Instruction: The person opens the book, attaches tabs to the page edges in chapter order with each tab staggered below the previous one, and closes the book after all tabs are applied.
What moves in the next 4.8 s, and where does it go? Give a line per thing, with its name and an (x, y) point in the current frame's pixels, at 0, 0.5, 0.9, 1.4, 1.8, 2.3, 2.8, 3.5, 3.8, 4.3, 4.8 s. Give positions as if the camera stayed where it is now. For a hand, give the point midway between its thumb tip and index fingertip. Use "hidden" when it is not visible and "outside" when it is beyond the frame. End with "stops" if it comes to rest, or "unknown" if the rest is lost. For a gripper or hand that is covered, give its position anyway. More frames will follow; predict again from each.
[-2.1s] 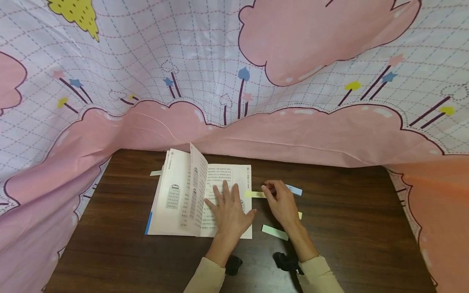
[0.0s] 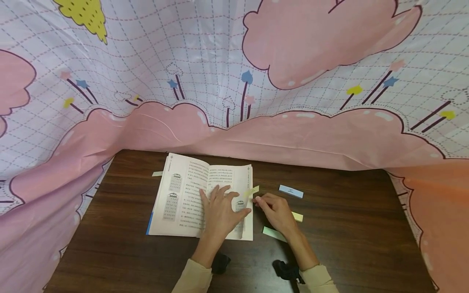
left hand: (247, 201) (232, 197) (222, 194) (214, 196) (212, 197) (198, 199) (191, 204) (200, 210) stops
right hand: (257, 199) (243, 207) (237, 206) (229, 207) (223, 207) (211, 209) (207, 211) (206, 208) (206, 203) (207, 197) (204, 191)

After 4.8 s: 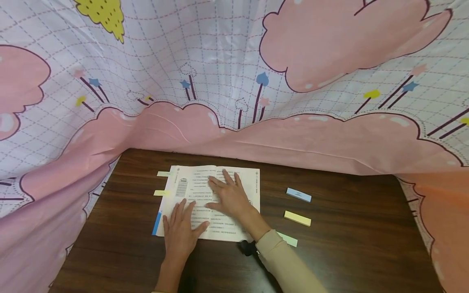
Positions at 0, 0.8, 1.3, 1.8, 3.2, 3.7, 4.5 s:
left hand: (205, 212) (204, 212) (205, 211) (200, 205) (212, 200) stops

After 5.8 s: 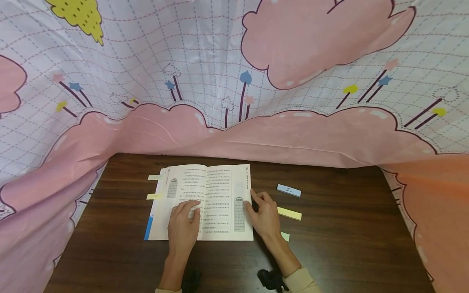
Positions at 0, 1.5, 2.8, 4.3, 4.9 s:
left hand: (204, 205) (203, 205) (202, 195) (192, 188) (182, 185)
right hand: (251, 195) (250, 191) (232, 190) (209, 201) (202, 205)

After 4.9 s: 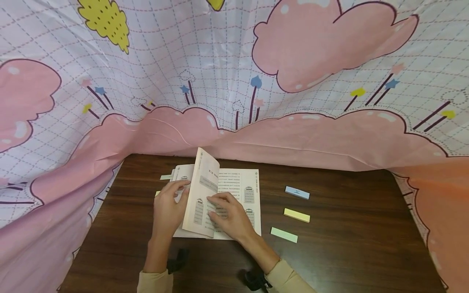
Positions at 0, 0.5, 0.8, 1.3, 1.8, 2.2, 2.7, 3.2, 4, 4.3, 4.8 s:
left hand: (193, 184) (189, 183) (188, 184) (186, 189) (185, 195) (187, 198) (189, 200) (189, 202) (196, 207) (196, 207) (196, 211)
right hand: (212, 204) (209, 205) (208, 205) (207, 205) stops

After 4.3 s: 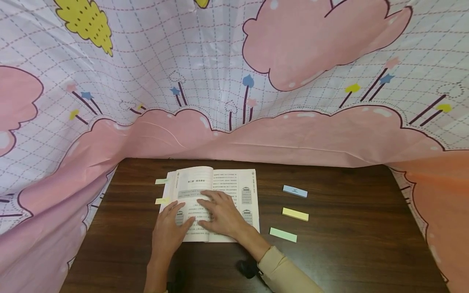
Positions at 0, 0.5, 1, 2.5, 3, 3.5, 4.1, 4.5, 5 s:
left hand: (193, 210) (192, 214) (198, 217) (200, 219) (203, 218) (203, 221) (203, 221) (200, 216) (200, 205)

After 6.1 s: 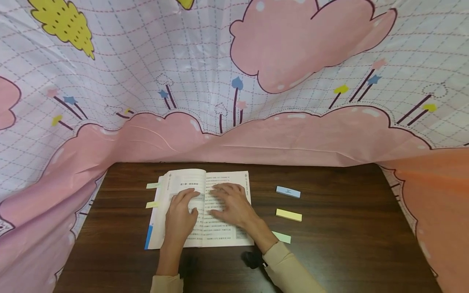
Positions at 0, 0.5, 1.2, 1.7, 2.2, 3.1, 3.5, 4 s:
right hand: (213, 201) (219, 202) (227, 199) (232, 199) (236, 197) (244, 196) (249, 194) (257, 192)

